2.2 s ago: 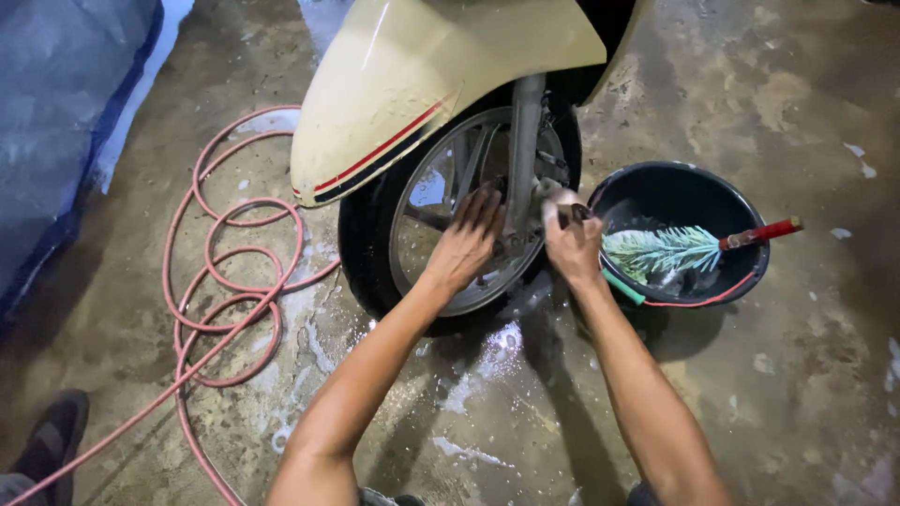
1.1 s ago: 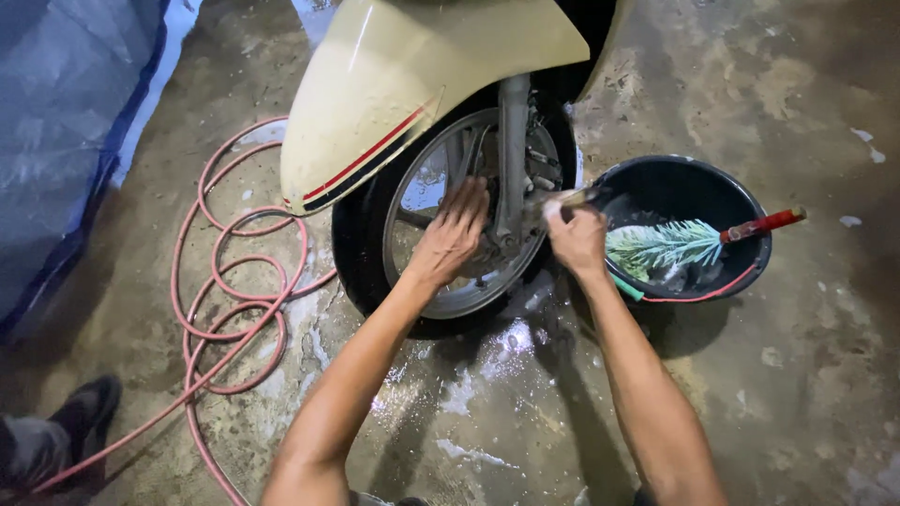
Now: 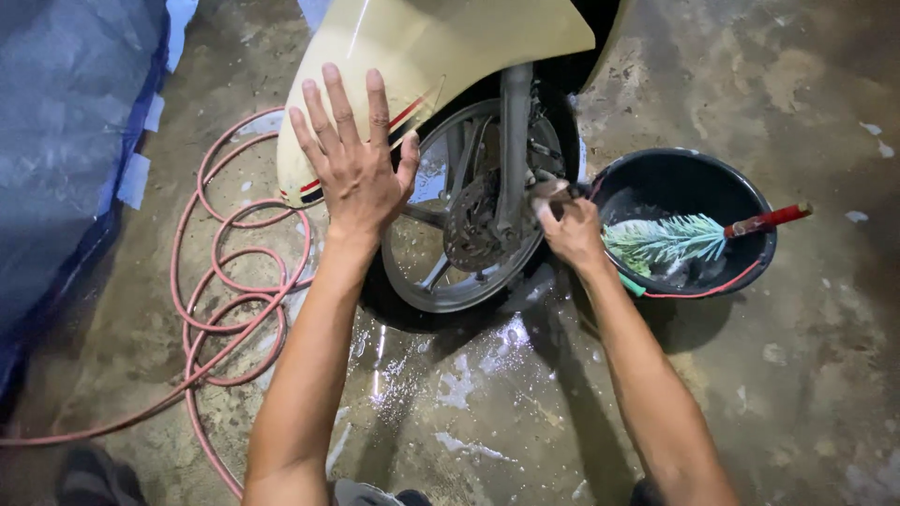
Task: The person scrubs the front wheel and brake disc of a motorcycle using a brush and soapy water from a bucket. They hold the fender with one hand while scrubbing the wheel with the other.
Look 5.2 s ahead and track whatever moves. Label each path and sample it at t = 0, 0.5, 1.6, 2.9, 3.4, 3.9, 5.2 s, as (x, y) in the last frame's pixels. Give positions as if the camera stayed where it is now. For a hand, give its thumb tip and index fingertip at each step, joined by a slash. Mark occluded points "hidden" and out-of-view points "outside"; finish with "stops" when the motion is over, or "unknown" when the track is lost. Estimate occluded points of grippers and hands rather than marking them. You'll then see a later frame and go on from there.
right hand: (544, 208)/(543, 201) (546, 202)/(543, 194) (553, 191)/(555, 185) (547, 198)/(550, 202) (545, 208)/(546, 208) (543, 203)/(539, 196) (551, 200)/(552, 197)

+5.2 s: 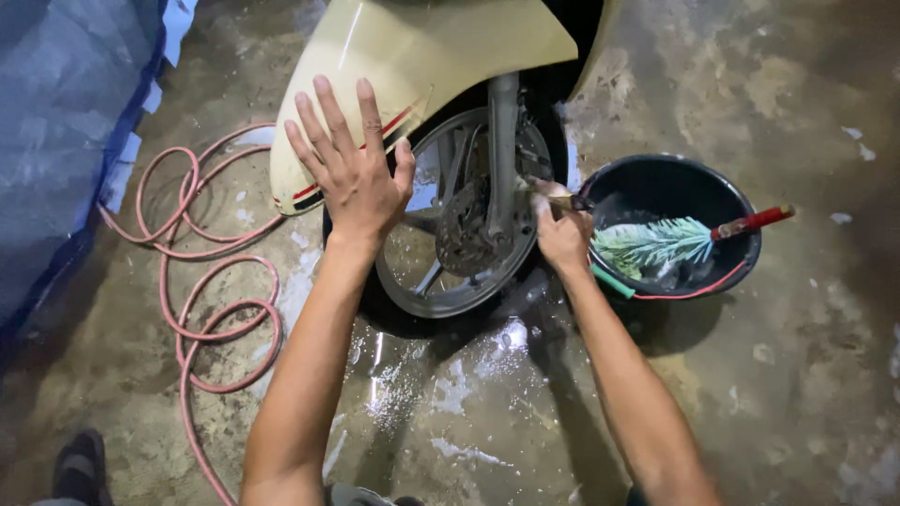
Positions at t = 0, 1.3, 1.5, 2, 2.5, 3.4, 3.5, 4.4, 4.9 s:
small wooden-handled paintbrush: (558, 198) (530, 197) (529, 197) (569, 199) (576, 213) (576, 195) (576, 194) (574, 204) (552, 201)
right hand: (543, 205)/(544, 203) (534, 220)/(526, 205) (530, 218)/(525, 206) (552, 203)/(549, 197) (561, 210)/(563, 204) (568, 199)/(569, 192) (566, 202)/(565, 194) (571, 206)/(571, 199) (534, 211)/(537, 218)

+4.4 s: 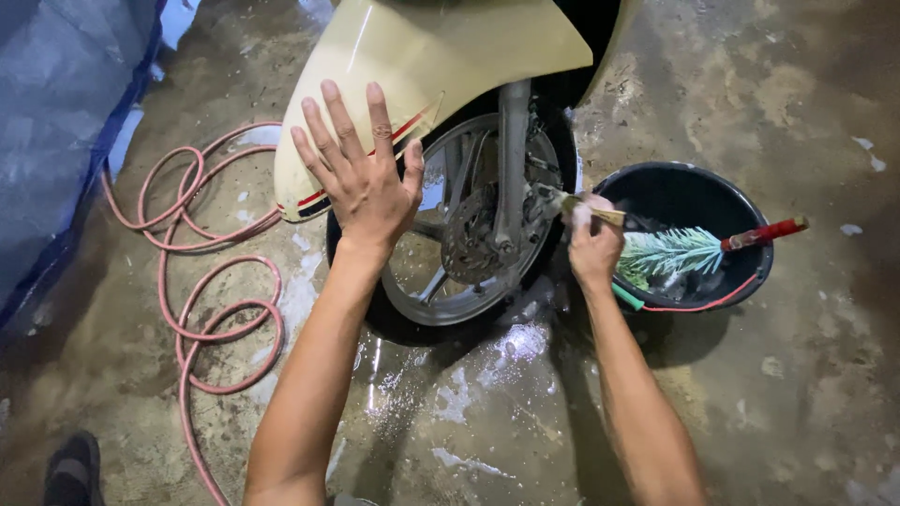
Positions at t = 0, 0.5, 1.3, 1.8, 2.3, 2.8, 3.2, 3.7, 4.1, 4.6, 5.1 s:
small wooden-handled paintbrush: (585, 209) (562, 206) (567, 197) (569, 199) (571, 210) (591, 192) (576, 201) (563, 196) (542, 215) (531, 211) (545, 194)
motorcycle front wheel with cream fender: (443, 169) (444, 169) (445, 167) (443, 168) (444, 169) (438, 171) (438, 171) (437, 170) (439, 173) (423, 179) (424, 179)
left hand: (414, 139)/(375, 86) (414, 139)/(375, 85) (415, 139)/(375, 85) (414, 138)/(375, 86) (415, 139)/(373, 87) (410, 140)/(371, 87) (414, 139)/(372, 87) (411, 139)/(372, 87) (408, 153)/(351, 85) (378, 164)/(288, 89) (454, 183)/(363, 98)
right hand: (581, 211)/(582, 203) (543, 216)/(546, 223) (545, 210)/(548, 218) (548, 210)/(551, 219) (555, 208)/(553, 193) (570, 195)/(566, 186) (559, 203)/(561, 208) (554, 197)/(556, 185) (520, 226)/(520, 227) (507, 217)/(511, 222) (528, 209)/(538, 219)

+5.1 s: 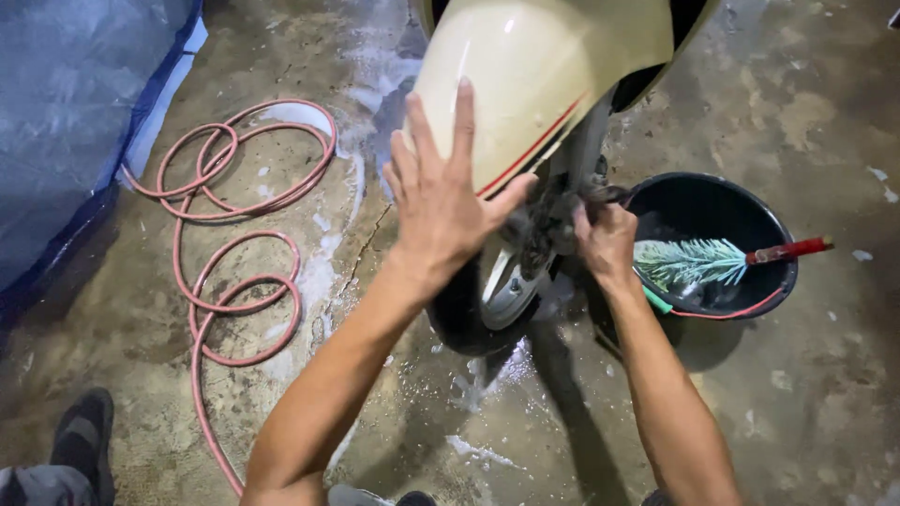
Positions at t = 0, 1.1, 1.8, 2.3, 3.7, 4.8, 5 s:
small wooden-handled paintbrush: (598, 195) (583, 147) (590, 150) (583, 160) (592, 139) (601, 169) (593, 188)
left hand: (535, 176)/(470, 80) (541, 177)/(506, 87) stops
right hand: (579, 209)/(586, 220) (573, 168)/(583, 171) (572, 175)/(577, 174) (568, 174)/(580, 170) (571, 165)/(575, 162) (579, 160)/(577, 174) (578, 192)/(580, 194)

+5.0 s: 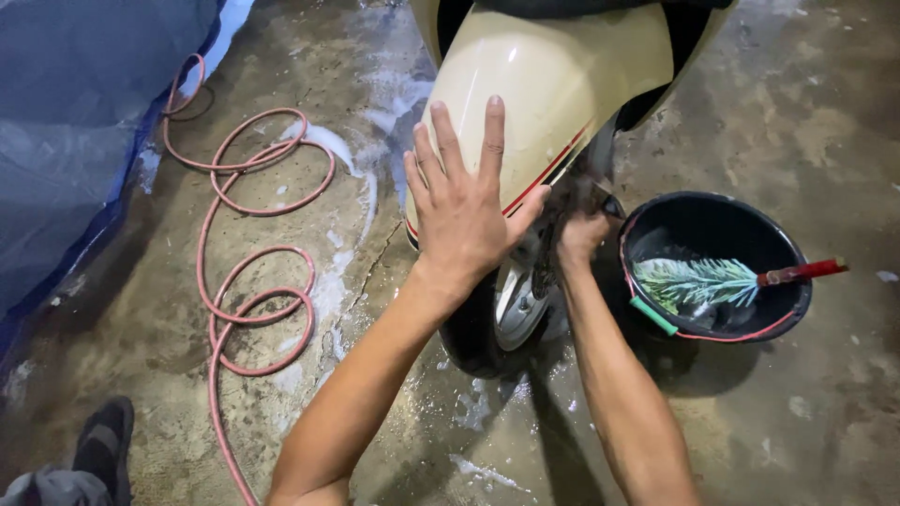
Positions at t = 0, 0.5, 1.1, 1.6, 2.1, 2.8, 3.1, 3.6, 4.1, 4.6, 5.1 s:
small wooden-handled paintbrush: (598, 201) (609, 159) (580, 194) (572, 262) (551, 261) (563, 247) (549, 261) (567, 247) (556, 249) (538, 244) (561, 240)
right hand: (583, 205)/(585, 207) (588, 164)/(590, 171) (567, 221)/(576, 221) (561, 270)/(553, 256) (547, 277)/(544, 253) (544, 265)/(543, 249) (553, 275)/(543, 257) (547, 257)/(549, 243) (541, 264)/(538, 253) (541, 261)/(541, 255) (545, 251)/(545, 246)

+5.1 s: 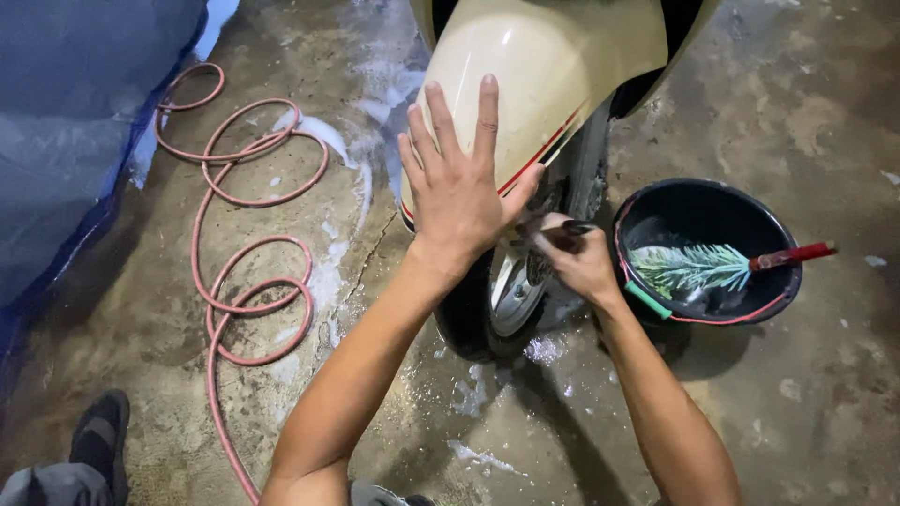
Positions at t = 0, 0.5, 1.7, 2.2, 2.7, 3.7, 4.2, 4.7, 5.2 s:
small wooden-handled paintbrush: (554, 232) (528, 246) (554, 206) (559, 196) (583, 169) (603, 164) (599, 161) (566, 170) (550, 192)
right hand: (539, 243)/(539, 238) (535, 258)/(527, 247) (552, 195)/(549, 219) (560, 195)/(554, 214) (576, 183)/(578, 186) (590, 178)/(592, 171) (586, 174)/(587, 169) (563, 183)/(562, 182) (553, 215)/(554, 215)

